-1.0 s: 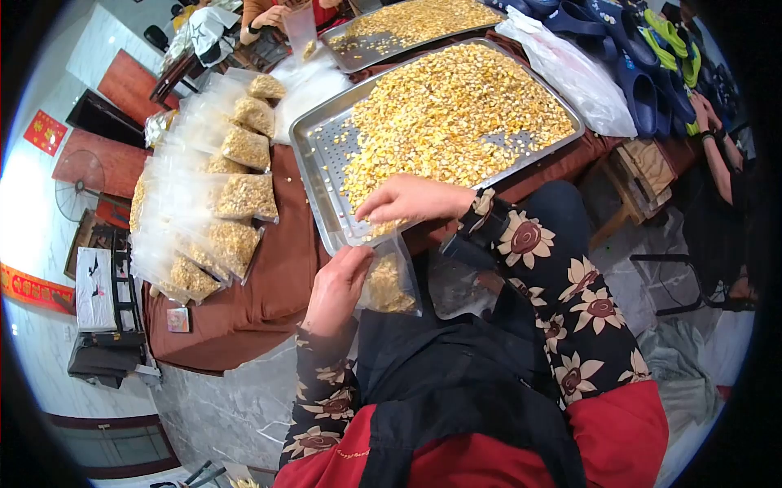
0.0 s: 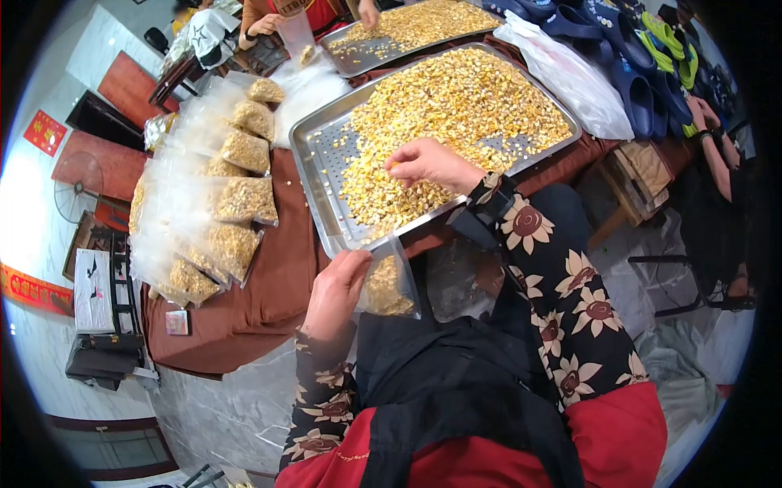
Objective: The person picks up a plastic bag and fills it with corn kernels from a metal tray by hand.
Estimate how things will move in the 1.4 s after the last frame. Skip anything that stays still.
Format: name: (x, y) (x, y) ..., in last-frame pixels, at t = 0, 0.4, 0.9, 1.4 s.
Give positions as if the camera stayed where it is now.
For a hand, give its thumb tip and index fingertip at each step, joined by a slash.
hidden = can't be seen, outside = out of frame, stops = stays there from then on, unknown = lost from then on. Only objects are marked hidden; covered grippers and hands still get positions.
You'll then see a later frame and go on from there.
right hand: (392, 172)/(387, 172) (367, 228)/(359, 226) (440, 191)/(449, 168) (418, 163)/(414, 160)

